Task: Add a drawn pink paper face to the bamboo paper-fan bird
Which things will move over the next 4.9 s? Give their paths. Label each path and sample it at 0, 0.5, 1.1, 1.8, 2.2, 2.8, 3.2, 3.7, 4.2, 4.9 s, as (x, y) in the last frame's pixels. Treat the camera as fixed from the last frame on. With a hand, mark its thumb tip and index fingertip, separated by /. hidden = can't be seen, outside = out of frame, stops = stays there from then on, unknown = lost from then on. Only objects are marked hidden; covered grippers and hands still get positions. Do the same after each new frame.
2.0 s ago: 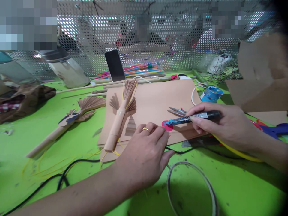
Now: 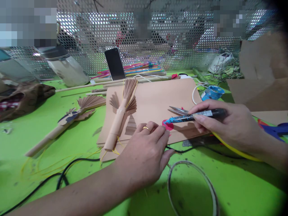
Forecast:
black marker pen with blue paint-covered tip: (195, 116) (192, 119) (196, 116) (196, 117) (199, 112) (197, 115) (196, 115) (197, 115) (196, 117) (199, 111)
right hand: (194, 116)/(190, 116) (191, 120)/(186, 118) (193, 117)/(189, 116) (192, 117)/(189, 118) (196, 111)/(194, 112) (195, 115)/(191, 116) (195, 114)/(191, 115) (196, 115)/(192, 116) (196, 119)/(191, 117) (196, 108)/(194, 110)

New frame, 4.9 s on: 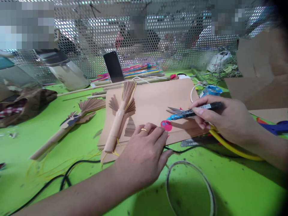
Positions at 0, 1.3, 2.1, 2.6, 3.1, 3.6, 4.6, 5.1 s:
black marker pen with blue paint-covered tip: (195, 112) (191, 113) (193, 114) (193, 113) (193, 113) (193, 114) (192, 115) (250, 64)
right hand: (192, 109)/(191, 111) (189, 111)/(191, 115) (191, 108)/(194, 115) (192, 108)/(193, 113) (190, 109)/(192, 114) (191, 109)/(195, 116) (191, 110)/(194, 116) (253, 63)/(248, 59)

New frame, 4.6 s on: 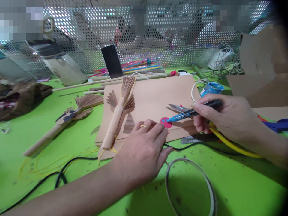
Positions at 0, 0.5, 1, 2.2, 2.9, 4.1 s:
black marker pen with blue paint-covered tip: (194, 112) (258, 57) hidden (260, 58) (198, 101) (191, 109)
right hand: (193, 106)/(195, 113) (261, 55)/(256, 51) unknown

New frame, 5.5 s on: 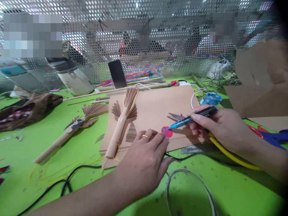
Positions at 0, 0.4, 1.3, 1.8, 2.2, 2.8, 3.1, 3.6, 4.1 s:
right hand: (191, 117)/(192, 123) (189, 117)/(192, 123) (191, 123)/(187, 121) stops

